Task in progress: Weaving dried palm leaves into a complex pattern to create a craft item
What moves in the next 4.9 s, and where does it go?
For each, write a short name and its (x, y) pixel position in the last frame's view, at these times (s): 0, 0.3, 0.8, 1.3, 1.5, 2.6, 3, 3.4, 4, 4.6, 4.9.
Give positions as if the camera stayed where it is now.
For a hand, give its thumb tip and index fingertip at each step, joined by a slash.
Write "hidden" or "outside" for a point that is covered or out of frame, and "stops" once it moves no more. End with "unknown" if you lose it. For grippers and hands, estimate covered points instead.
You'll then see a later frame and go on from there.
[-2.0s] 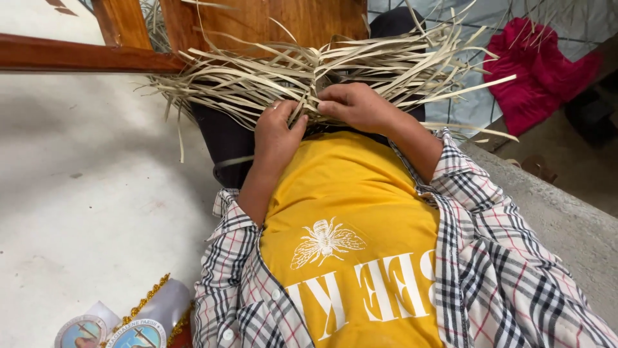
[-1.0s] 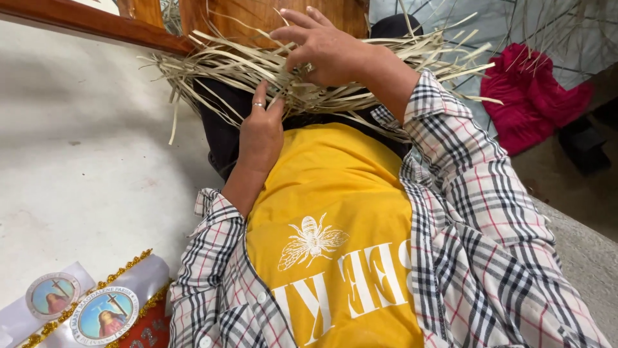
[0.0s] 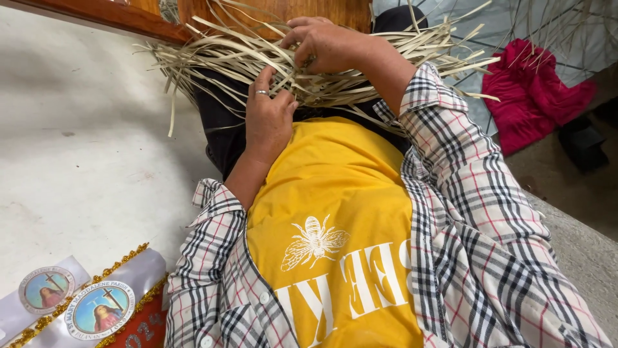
left hand: (293, 102)/(284, 104) (295, 109)/(291, 107) (292, 84)/(290, 84) (264, 94)/(265, 94) (139, 145)/(141, 147) (301, 121)/(299, 123) (289, 106)/(279, 107) (293, 88)/(290, 91) (295, 96)/(291, 102) (293, 98)/(288, 105) (291, 98)/(286, 103)
right hand: (305, 75)/(301, 74) (301, 74)/(295, 75) (303, 72)/(297, 68) (301, 76)/(295, 68) (302, 69)/(298, 64) (300, 79)/(294, 77) (299, 79)/(292, 72) (299, 78)/(296, 76) (299, 85)/(296, 84) stops

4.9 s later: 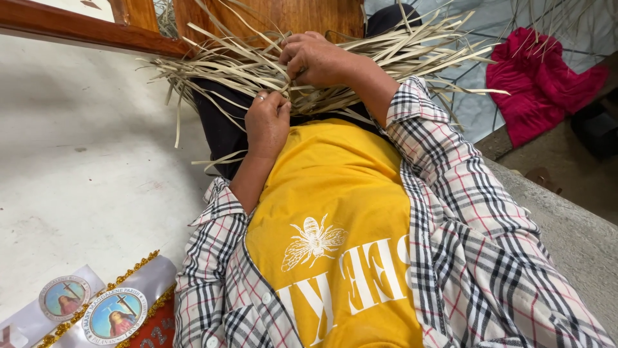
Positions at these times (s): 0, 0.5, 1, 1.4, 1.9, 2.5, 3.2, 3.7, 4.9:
left hand: (287, 104)/(283, 109) (289, 103)/(286, 104) (285, 97)/(281, 96) (288, 102)/(287, 103) (271, 91)/(275, 90) (282, 91)/(282, 88) (281, 92)/(279, 90) (279, 98)/(283, 93) (270, 77)/(262, 71)
right hand: (291, 89)/(289, 87) (280, 58)/(277, 62) (293, 86)/(285, 88) (296, 83)/(290, 89) (291, 83)/(289, 86) (284, 79)/(284, 84) (289, 86)/(284, 85) (303, 98)/(302, 101) (434, 8)/outside

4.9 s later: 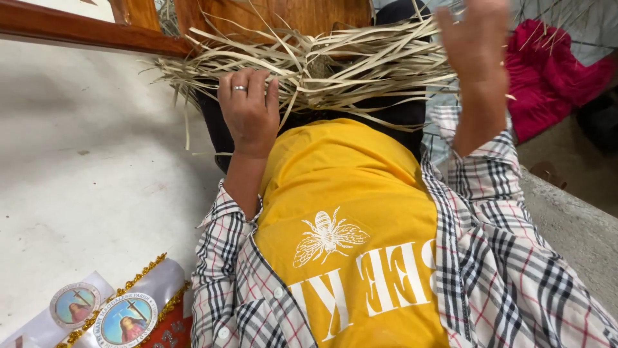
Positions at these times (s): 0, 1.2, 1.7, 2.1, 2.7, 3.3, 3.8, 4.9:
left hand: (276, 77)/(267, 71) (288, 87)/(288, 105) (294, 88)/(288, 98) (292, 88)/(292, 87) (293, 90)/(294, 86) (291, 92)/(291, 95) (294, 90)/(291, 91) (290, 94)/(276, 109)
right hand: (440, 6)/outside (260, 7)/(267, 19) (291, 88)/(291, 74) (309, 78)/(302, 72) (309, 81)/(304, 83) (291, 90)/(291, 78) (303, 75)/(313, 82) (297, 75)/(297, 79)

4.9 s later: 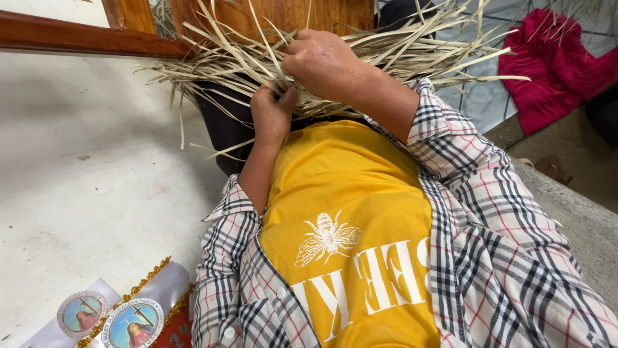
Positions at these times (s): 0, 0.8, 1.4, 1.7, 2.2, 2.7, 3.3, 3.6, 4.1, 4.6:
left hand: (293, 90)/(279, 107) (300, 86)/(295, 103) (290, 102)/(283, 113) (290, 106)/(284, 116) (296, 108)/(297, 108) (294, 104)/(292, 111) (301, 104)/(300, 104) (296, 102)/(300, 106) (298, 98)/(300, 101) (289, 97)/(289, 100)
right hand: (300, 70)/(300, 74) (301, 79)/(284, 75) (300, 83)/(261, 57) (300, 82)/(271, 70) (298, 75)/(266, 63) (301, 81)/(265, 59) (290, 96)/(296, 94) (308, 113)/(303, 106) (299, 100)/(305, 100) (290, 93)/(303, 98)

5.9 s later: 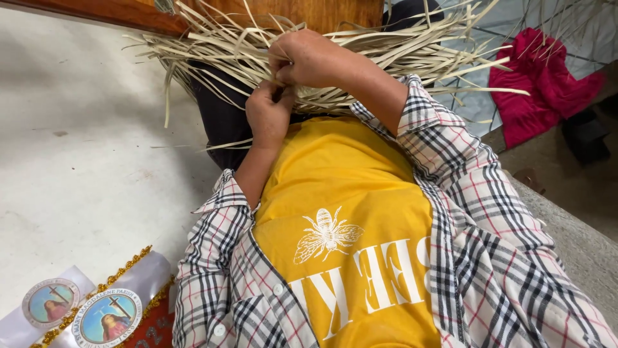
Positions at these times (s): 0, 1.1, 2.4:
left hand: (291, 89)/(282, 101) (293, 89)/(287, 108) (292, 85)/(294, 89)
right hand: (286, 76)/(283, 77) (269, 71)/(287, 65) (492, 26)/(415, 70)

